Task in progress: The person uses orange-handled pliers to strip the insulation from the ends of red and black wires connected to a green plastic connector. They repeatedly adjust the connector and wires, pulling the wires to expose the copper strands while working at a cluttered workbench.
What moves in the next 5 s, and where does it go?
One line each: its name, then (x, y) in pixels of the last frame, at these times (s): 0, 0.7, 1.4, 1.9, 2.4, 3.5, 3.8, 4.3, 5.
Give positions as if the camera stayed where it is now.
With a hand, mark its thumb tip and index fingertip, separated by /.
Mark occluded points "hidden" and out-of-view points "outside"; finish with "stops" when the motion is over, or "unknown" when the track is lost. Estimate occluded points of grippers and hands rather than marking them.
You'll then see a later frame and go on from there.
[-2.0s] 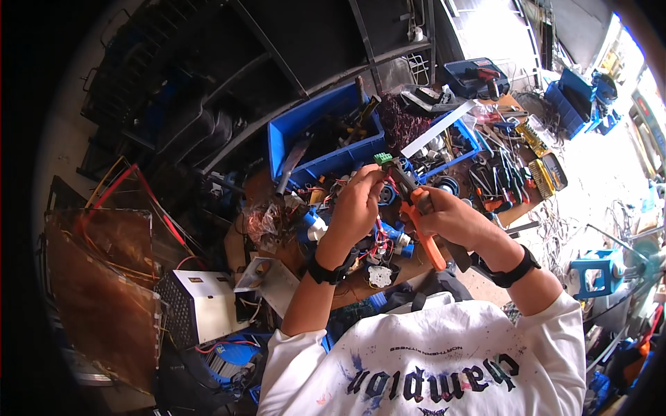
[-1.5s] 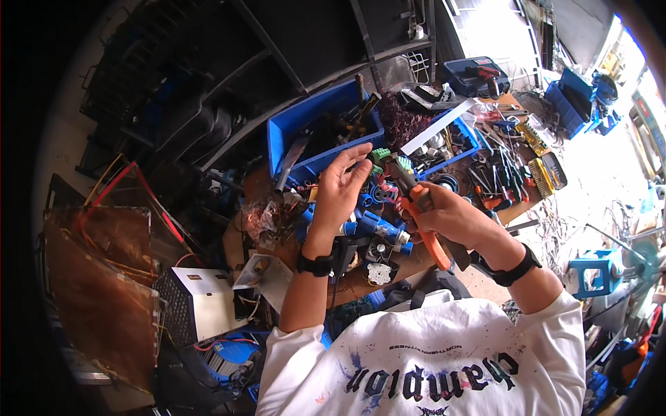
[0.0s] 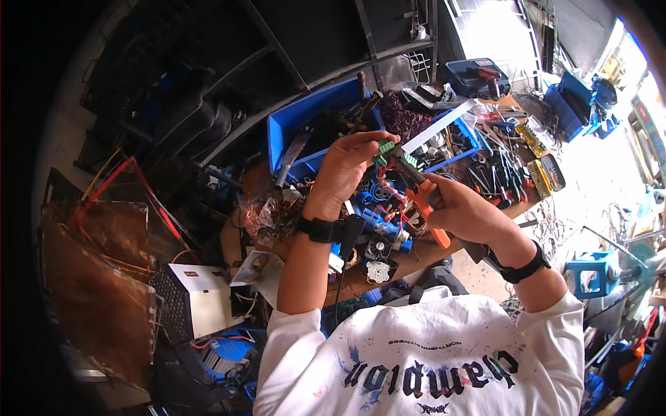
orange-handled pliers: (423, 190) (421, 191) (416, 191) (412, 188) (413, 183) (475, 195) (544, 219) (585, 243) (584, 235)
red and black wire harness with green connectors: (387, 179) (389, 173) (388, 176) (387, 176) (389, 172) (421, 208) stops
left hand: (375, 146)/(386, 135) (378, 145)/(387, 131) (378, 145)/(386, 135) (377, 145)/(382, 137) (379, 142)/(376, 135) (366, 174)/(365, 172) (400, 184)/(401, 190) (442, 178)/(439, 181) (407, 201)/(398, 197)
right hand: (432, 219)/(416, 194) (425, 216)/(413, 178) (408, 210)/(408, 179) (400, 197)/(406, 191) (408, 192)/(411, 179) (465, 202)/(462, 187) (538, 232)/(533, 205) (579, 249)/(580, 229) (578, 241)/(580, 222)

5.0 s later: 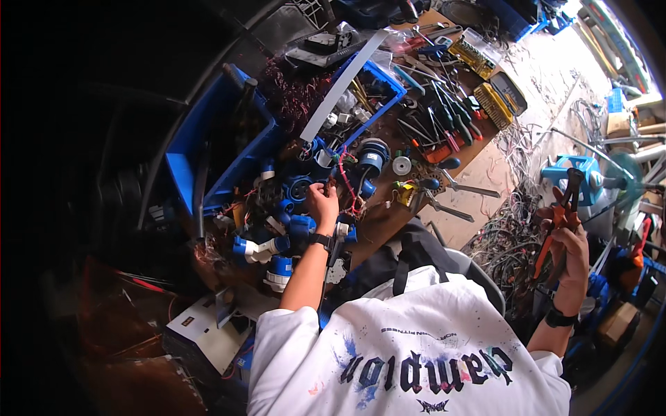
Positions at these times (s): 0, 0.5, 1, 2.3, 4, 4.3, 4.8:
orange-handled pliers: (564, 218) (519, 193) (386, 191) (313, 269) (556, 165) (466, 228) (377, 289)
red and black wire harness with green connectors: (350, 189) (350, 189) (350, 189) hidden (284, 213) (220, 298) (178, 371)
left hand: (335, 187)/(323, 186) (418, 224)/(422, 206) (385, 237)/(394, 224) (343, 264)/(358, 226) (275, 205)/(280, 199) (214, 282)/(232, 260) (164, 347)/(199, 332)
right hand: (556, 231)/(558, 194) (510, 208)/(509, 171) (382, 203)/(381, 162) (308, 300)/(287, 213) (561, 213)/(543, 144) (483, 283)/(440, 197) (408, 331)/(351, 263)

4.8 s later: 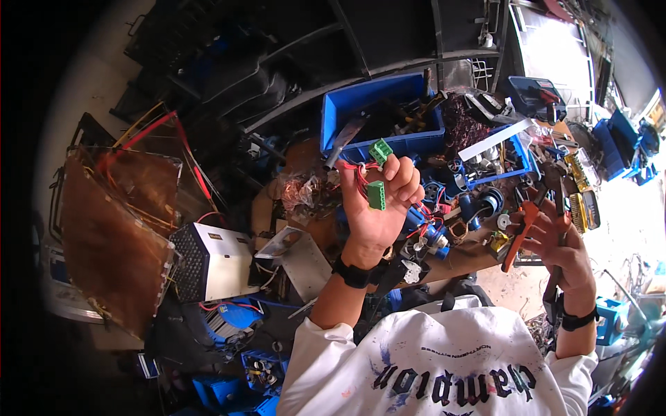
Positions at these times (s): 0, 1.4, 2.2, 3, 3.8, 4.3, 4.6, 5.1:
orange-handled pliers: (544, 216) (516, 213) (498, 174) (514, 142) (548, 35) (576, 39) (574, 46) (530, 84)
red and black wire harness with green connectors: (361, 177) (430, 160) (444, 183) (449, 163) (477, 83) (487, 96) (479, 104) (478, 125)
left hand: (332, 163)/(386, 182) (418, 161)/(433, 155) (434, 184)/(443, 168) (444, 189)/(451, 172) (464, 172)/(452, 137) (418, 165)/(436, 164) (408, 178)/(433, 178) (432, 169)/(433, 141)
right hand: (548, 258)/(534, 198) (518, 251)/(506, 194) (491, 193)/(482, 156) (494, 157)/(497, 132) (531, 20)/outside (569, 29)/(559, 12) (568, 38)/(556, 21) (515, 95)/(509, 71)

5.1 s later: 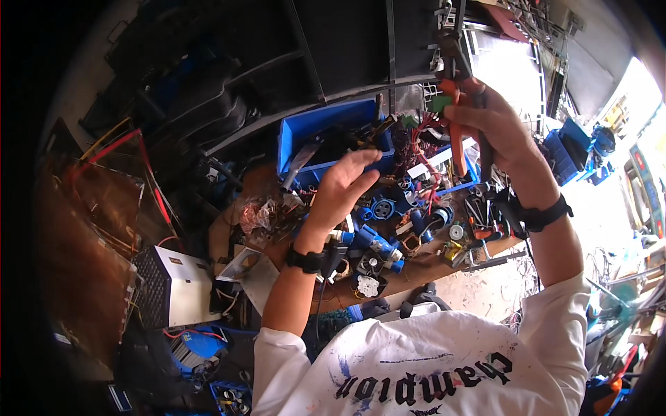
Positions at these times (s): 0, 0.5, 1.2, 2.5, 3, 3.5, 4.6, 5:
orange-handled pliers: (462, 99) (447, 110) (440, 106) (428, 166) (434, 168) (435, 154) (423, 196) (428, 188)
red and black wire harness with green connectors: (416, 137) (412, 144) (400, 137) (379, 156) (376, 163) (390, 170) (384, 165) (377, 172)
left hand: (379, 179)/(379, 156) (418, 147)/(412, 139) (398, 129)/(401, 131) (370, 146)/(381, 141) (371, 154)/(379, 144) (383, 162)/(395, 164) (382, 155)/(391, 152) (385, 157)/(378, 133)
right hand: (448, 109)/(445, 90) (430, 128)/(430, 99) (423, 111)/(425, 99) (423, 174)/(418, 157) (432, 180)/(425, 154) (429, 170)/(427, 152) (420, 211)/(420, 199) (419, 200)/(418, 188)

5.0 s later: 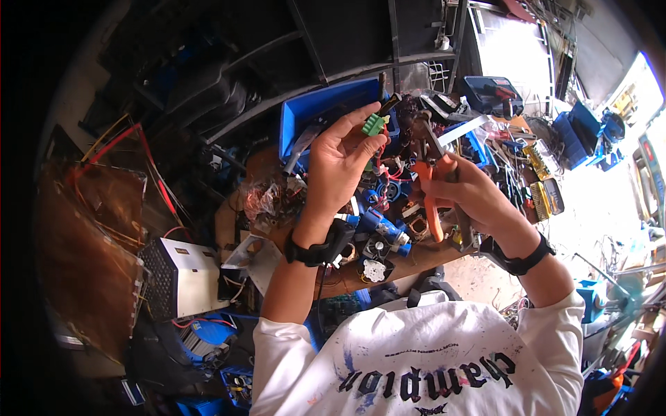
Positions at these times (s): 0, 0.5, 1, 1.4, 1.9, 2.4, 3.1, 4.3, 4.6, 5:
orange-handled pliers: (435, 172) (419, 158) (435, 159) (447, 146) (446, 139) (439, 149) (440, 141) (430, 142) (438, 130) (429, 136)
red and black wire harness with green connectors: (378, 154) (386, 155) (402, 156) (421, 150) (419, 147) (414, 146) (413, 146) (406, 150) (409, 131) (402, 140)
left hand: (387, 138)/(379, 112) (394, 141)/(376, 128) (398, 141)/(386, 131) (415, 171)/(405, 158) (403, 167)/(400, 153) (399, 155)/(396, 146) (387, 160)/(401, 158) (394, 165)/(402, 159) (397, 150)/(399, 144) (400, 160)/(400, 150)
right hand: (424, 184)/(424, 171) (391, 168)/(398, 142) (410, 181)/(410, 142) (423, 153)/(426, 138) (422, 146)/(425, 132) (410, 163)/(419, 131) (418, 169)/(415, 132) (416, 169)/(410, 132) (412, 144)/(417, 122) (408, 145)/(412, 131)

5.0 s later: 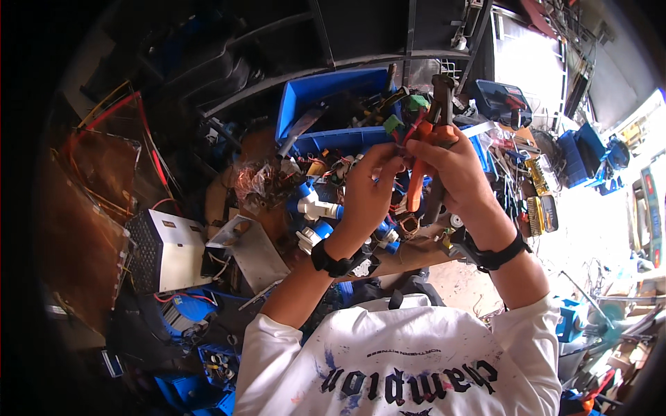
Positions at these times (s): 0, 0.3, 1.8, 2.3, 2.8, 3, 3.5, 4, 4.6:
orange-handled pliers: (435, 140) (449, 164) (452, 176) (475, 162) (434, 208) (429, 210) (435, 206) (436, 204) (436, 201)
red and black wire harness with green connectors: (406, 140) (379, 130) (402, 163) (388, 148) (391, 157) (392, 156) (399, 157) stops
left hand: (400, 161)/(402, 150) (374, 151)/(371, 141) (407, 198)/(398, 171) (384, 176)/(378, 166) (380, 170)/(375, 172) (384, 170)/(379, 169) (396, 171)/(388, 168) stops
right hand: (412, 147)/(418, 132) (436, 173)/(433, 152) (432, 197)/(425, 143) (469, 216)/(451, 141) (434, 240)/(415, 194) (426, 239)/(407, 208) (432, 232)/(420, 210) (433, 232)/(424, 208) (434, 227)/(427, 209)

